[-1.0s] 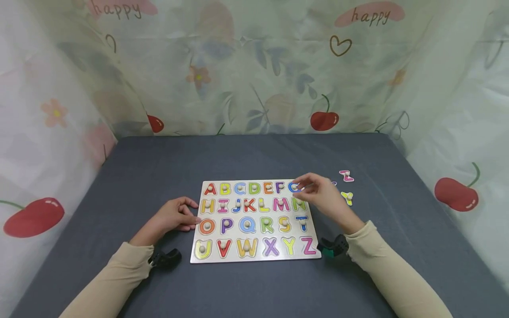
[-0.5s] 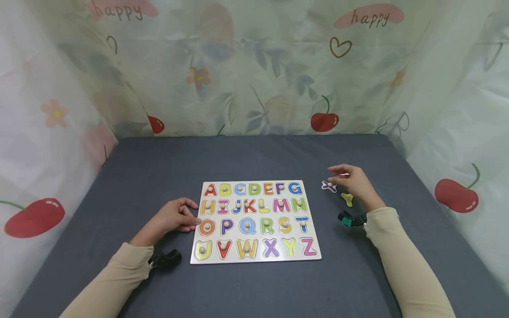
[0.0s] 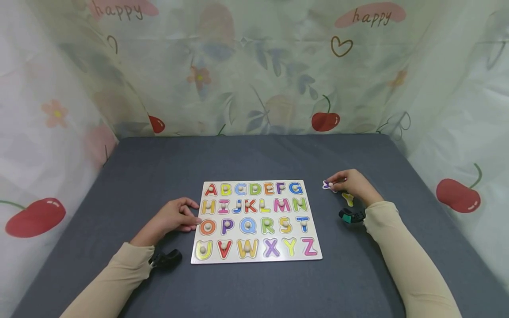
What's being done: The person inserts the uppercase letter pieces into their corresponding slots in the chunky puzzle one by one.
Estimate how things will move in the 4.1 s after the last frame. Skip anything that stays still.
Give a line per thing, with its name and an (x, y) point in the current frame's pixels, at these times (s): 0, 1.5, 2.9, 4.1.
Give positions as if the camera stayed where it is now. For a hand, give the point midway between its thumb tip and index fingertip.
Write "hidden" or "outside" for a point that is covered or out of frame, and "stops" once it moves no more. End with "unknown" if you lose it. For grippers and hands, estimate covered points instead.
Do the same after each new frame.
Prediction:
purple letter X puzzle piece: (328, 185) (270, 247) stops
right hand: (326, 183) (270, 246) (286, 219) (343, 198)

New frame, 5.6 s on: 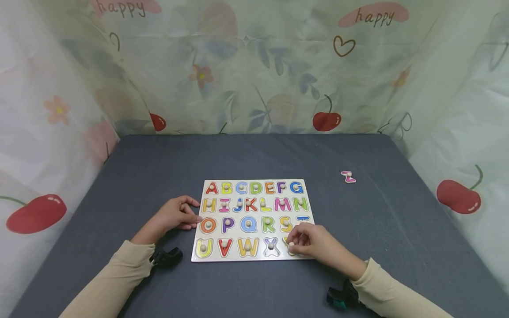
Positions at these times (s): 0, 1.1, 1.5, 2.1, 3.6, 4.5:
pink letter Z puzzle piece: (348, 177) (348, 177) (348, 177) (348, 176) (314, 220) (309, 246)
right hand: (288, 243) (295, 229) (326, 182) (345, 170) (312, 217) (306, 242)

